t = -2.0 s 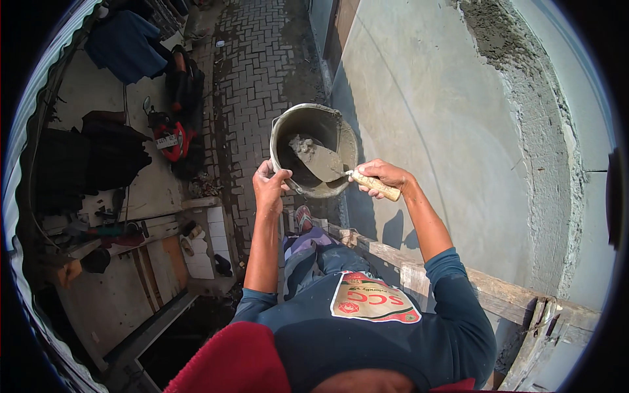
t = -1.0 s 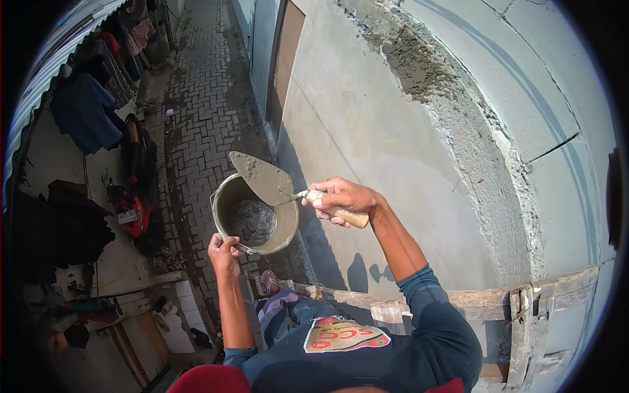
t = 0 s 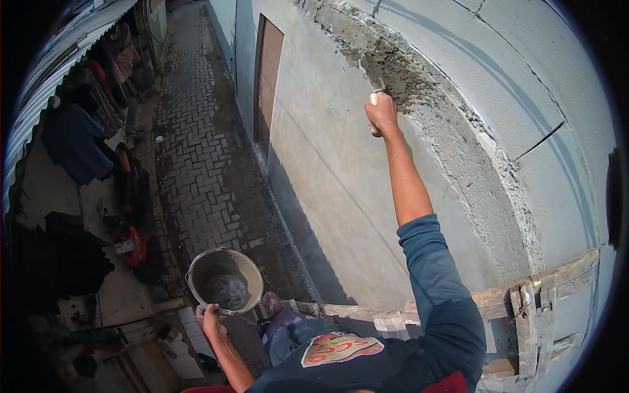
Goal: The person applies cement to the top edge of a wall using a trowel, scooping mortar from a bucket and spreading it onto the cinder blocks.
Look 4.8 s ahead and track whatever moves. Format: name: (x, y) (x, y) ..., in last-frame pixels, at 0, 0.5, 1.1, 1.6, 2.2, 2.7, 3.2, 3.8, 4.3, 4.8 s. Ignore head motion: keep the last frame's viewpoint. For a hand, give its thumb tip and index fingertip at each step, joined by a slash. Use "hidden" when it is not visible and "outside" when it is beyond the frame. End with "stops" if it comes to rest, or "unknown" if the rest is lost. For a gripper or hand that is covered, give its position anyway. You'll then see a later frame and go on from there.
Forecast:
grey mortar bucket: (225, 281) (222, 291) (217, 297) (220, 305) (221, 305) (257, 248) (266, 255) (253, 238) (235, 254) (217, 296)
wooden-handled trowel: (376, 90) (390, 91) (381, 85) (381, 87) (388, 116) (281, 231) (296, 269) (295, 250) (347, 103) (378, 98)
left hand: (213, 305)/(209, 306) (211, 314)/(206, 313) (209, 322)/(204, 320) (211, 327)/(206, 326) (214, 327)/(209, 329) (243, 270)/(237, 261) (247, 276)/(239, 260) (235, 264)/(229, 255) (219, 280)/(213, 278) (208, 314)/(203, 315)
right hand: (368, 102)/(374, 101) (374, 102)/(384, 98) (370, 93)/(373, 90) (372, 94)/(375, 93) (378, 127)/(378, 120) (293, 242)/(298, 239) (307, 261)/(306, 268) (310, 245)/(307, 249) (373, 104)/(353, 108) (388, 96)/(378, 101)

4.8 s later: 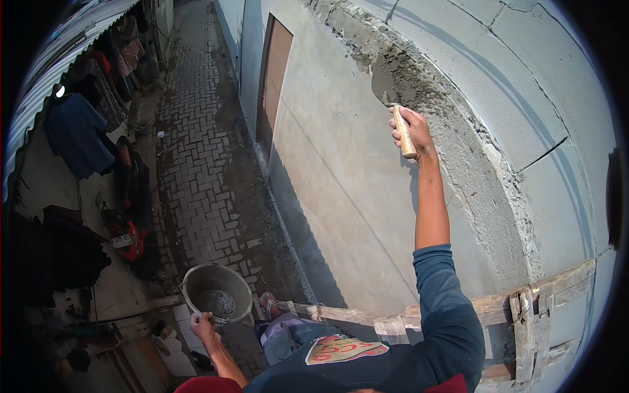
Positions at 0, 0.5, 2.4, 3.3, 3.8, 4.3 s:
grey mortar bucket: (217, 294) (225, 289) (269, 246) (239, 240) (202, 307) (211, 294)
wooden-handled trowel: (392, 105) (389, 83) (301, 263) (304, 127) (420, 144) (369, 71)
left hand: (207, 311)/(202, 312) (215, 312)/(209, 313) (249, 267)/(243, 250) (223, 267)/(215, 265) (196, 324)/(190, 322) (204, 322)/(196, 318)
right hand: (403, 104)/(392, 107) (395, 79)/(388, 86) (310, 257)/(311, 265) (333, 115)/(315, 130) (432, 146)/(416, 146) (372, 69)/(369, 76)

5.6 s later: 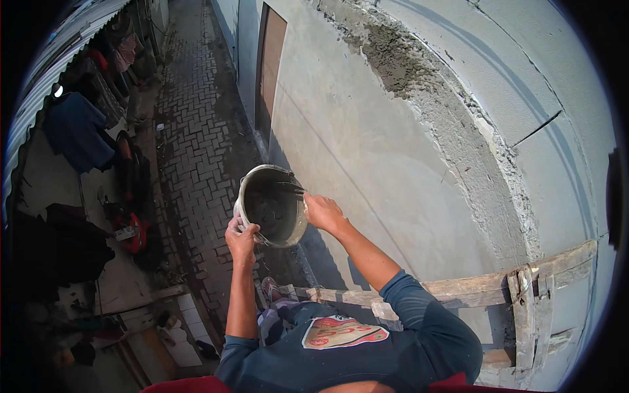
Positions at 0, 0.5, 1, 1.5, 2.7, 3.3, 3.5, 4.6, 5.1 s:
grey mortar bucket: (271, 206) (249, 234) (234, 256) (246, 248) (257, 234) (237, 266) (237, 262) (265, 231) (257, 219)
wooden-handled trowel: (298, 193) (352, 93) (372, 68) (388, 70) (377, 89) (406, 72) (366, 110) (284, 252) (282, 231)
left hand: (253, 224)/(247, 210) (234, 254)/(229, 252) (222, 276)/(217, 275) (232, 267)/(227, 265) (240, 253)/(235, 250) (226, 286)/(222, 286) (226, 282)/(221, 281) (246, 251)/(241, 241) (239, 243)/(232, 233)
right hand: (304, 211)/(308, 202) (353, 94)/(350, 101) (380, 63)/(372, 70) (395, 66)/(385, 72) (370, 97)/(368, 100) (394, 76)/(393, 81) (366, 123)/(364, 124) (292, 245)/(293, 254) (291, 228)/(290, 236)

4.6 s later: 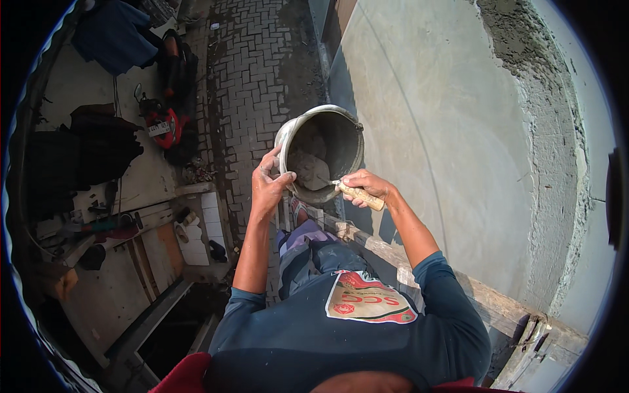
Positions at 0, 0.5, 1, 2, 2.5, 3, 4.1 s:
grey mortar bucket: (320, 154) (314, 137) (287, 137) (226, 249) (226, 239) (236, 234) (237, 230)
wooden-handled trowel: (333, 183) (339, 159) (324, 138) (426, 111) (438, 4) (468, 9) (445, 11)
left hand: (292, 172)/(290, 159) (286, 160)/(281, 147) (263, 165)/(257, 164) (226, 280)/(221, 274) (227, 278)/(220, 272) (226, 265)/(224, 258) (229, 256)/(224, 251)
right hand: (345, 178)/(342, 187) (349, 159)/(346, 167) (338, 138)/(336, 149) (430, 115)/(426, 116) (433, 3)/(434, 7) (467, 8)/(465, 13) (435, 13)/(437, 16)

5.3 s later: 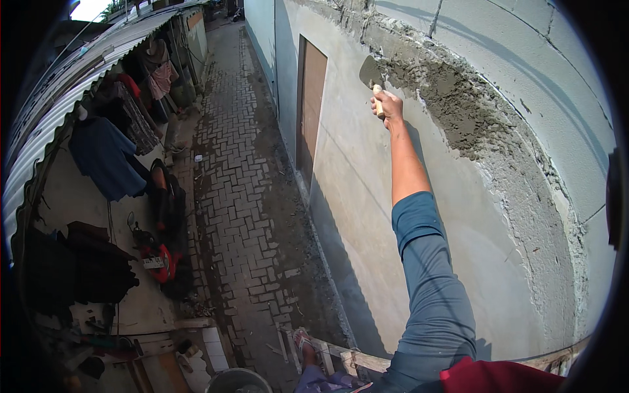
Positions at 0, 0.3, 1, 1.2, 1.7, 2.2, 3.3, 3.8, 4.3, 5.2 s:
grey mortar bucket: (241, 377) (241, 379) (272, 288) (293, 281) (303, 301) (295, 290) (220, 365) (227, 377) (233, 372) (265, 288)
wooden-handled trowel: (374, 85) (385, 97) (307, 280) (321, 261) (340, 299) (324, 299) (465, 149) (383, 132) (402, 110) (300, 278)
right hand: (374, 90)/(373, 89) (386, 106)/(386, 102) (326, 296)/(325, 284) (336, 280)/(336, 273) (344, 294)/(352, 296) (335, 298)/(338, 303) (470, 158)/(455, 152) (379, 137)/(382, 138) (401, 110)/(401, 114) (320, 291)/(317, 279)

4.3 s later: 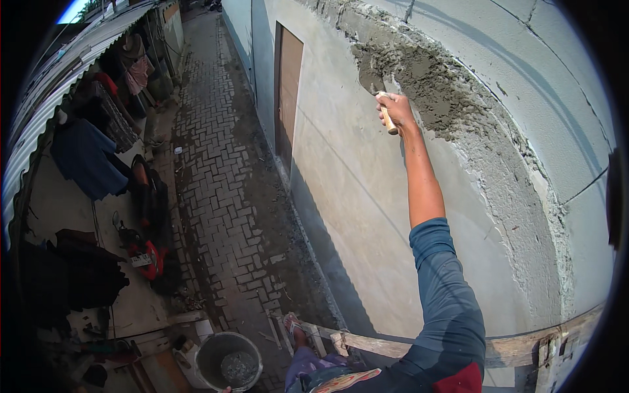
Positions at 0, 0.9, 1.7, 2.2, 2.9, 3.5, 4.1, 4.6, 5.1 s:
grey mortar bucket: (228, 362) (251, 274) (235, 351) (245, 331) (249, 340) (243, 349) (240, 358) stops
wooden-handled trowel: (378, 94) (283, 262) (360, 93) (378, 84) (309, 113) (356, 88) (362, 82) (367, 78) (367, 72)
left hand: (226, 389)/(224, 385) (240, 300)/(232, 297) (230, 373)/(229, 370) (237, 356)/(230, 352) (241, 363)/(232, 359) (236, 369)/(235, 368) (235, 387)/(231, 381) (240, 392)/(234, 385) (238, 392)/(235, 387)
right hand: (377, 94)/(378, 98) (304, 274)/(300, 262) (360, 95)/(360, 97) (378, 86)/(376, 87) (340, 103)/(330, 103) (352, 99)/(354, 102) (356, 91)/(360, 90) (358, 84)/(363, 85) (361, 80)/(367, 81)

